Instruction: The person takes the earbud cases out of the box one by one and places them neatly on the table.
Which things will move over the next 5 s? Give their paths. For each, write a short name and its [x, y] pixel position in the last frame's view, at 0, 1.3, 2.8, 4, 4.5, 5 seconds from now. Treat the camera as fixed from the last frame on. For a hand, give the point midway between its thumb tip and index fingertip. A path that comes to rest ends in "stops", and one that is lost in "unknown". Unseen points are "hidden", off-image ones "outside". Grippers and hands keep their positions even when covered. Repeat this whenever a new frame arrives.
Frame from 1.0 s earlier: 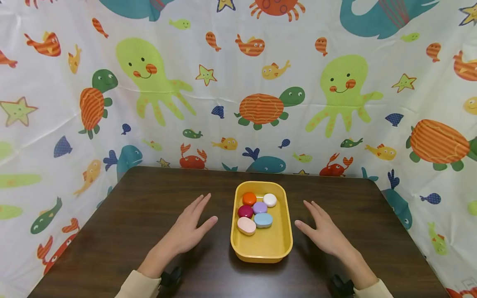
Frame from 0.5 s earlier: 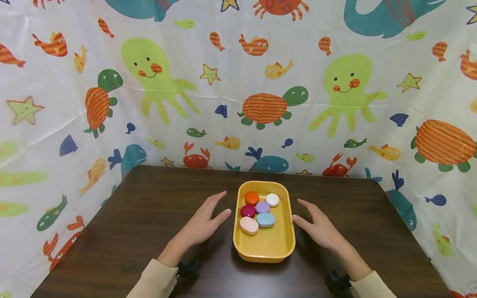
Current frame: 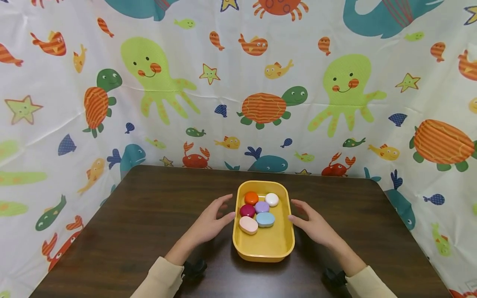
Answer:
yellow plastic box: [264, 222] [264, 221] [248, 220] [233, 219] [226, 218] [221, 217]
left hand: [220, 203] [226, 208] [212, 208] [198, 207] [192, 205] [188, 204]
right hand: [274, 206] [272, 210] [259, 209] [244, 207] [238, 206] [234, 205]

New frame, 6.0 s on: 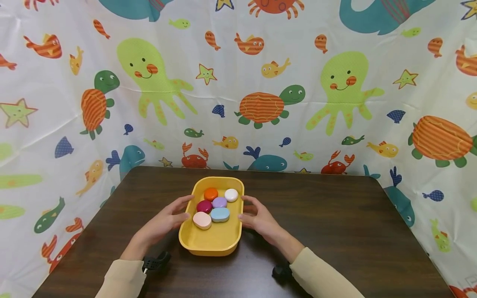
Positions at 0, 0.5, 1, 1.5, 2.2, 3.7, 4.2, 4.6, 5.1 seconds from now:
light blue earbud case: [220, 214] [220, 214] [220, 214] [220, 214] [220, 214] [220, 214] [202, 218] stops
right hand: [225, 205] [221, 204] [219, 204] [218, 205] [217, 205] [192, 214] [191, 217] stops

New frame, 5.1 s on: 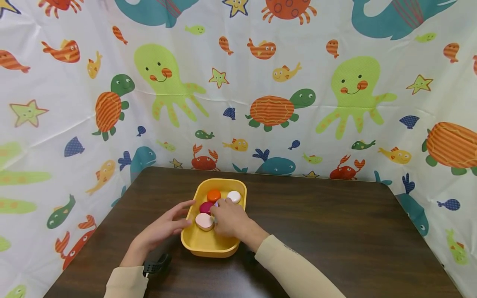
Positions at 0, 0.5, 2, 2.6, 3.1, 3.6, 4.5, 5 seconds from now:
light blue earbud case: [216, 217] [218, 217] [232, 196] [241, 190] [248, 188] [251, 190] [255, 196] [254, 195]
right hand: [201, 220] [201, 218] [217, 197] [226, 189] [233, 185] [237, 188] [240, 194] [240, 193]

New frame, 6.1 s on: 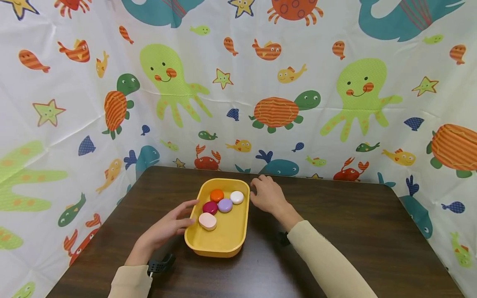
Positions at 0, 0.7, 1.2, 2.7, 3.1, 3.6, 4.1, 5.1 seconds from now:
right hand: [237, 189] [221, 193] [210, 203] [189, 220] [189, 222] [192, 227] [190, 230] [196, 223]

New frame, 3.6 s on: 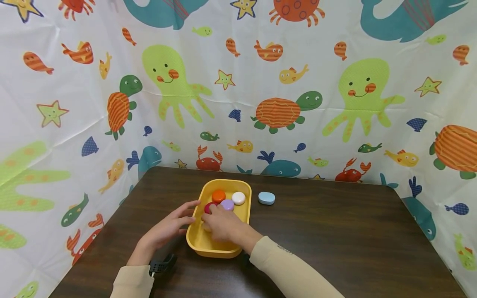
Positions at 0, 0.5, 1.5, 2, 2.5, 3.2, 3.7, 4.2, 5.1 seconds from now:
pale pink earbud case: [206, 225] [208, 224] [213, 222] [222, 214] [236, 206] [252, 198] hidden hidden [281, 197]
right hand: [194, 228] [192, 231] [198, 223] [207, 216] [220, 207] [235, 197] [246, 195] [256, 193] [264, 196]

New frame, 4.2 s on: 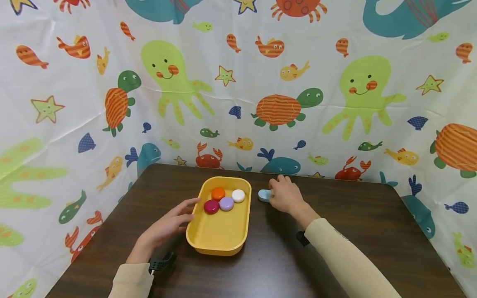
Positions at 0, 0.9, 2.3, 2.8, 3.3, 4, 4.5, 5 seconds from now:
right hand: [256, 191] [264, 194] [257, 183] [246, 183] [233, 187] [217, 192] [210, 197] [206, 204]

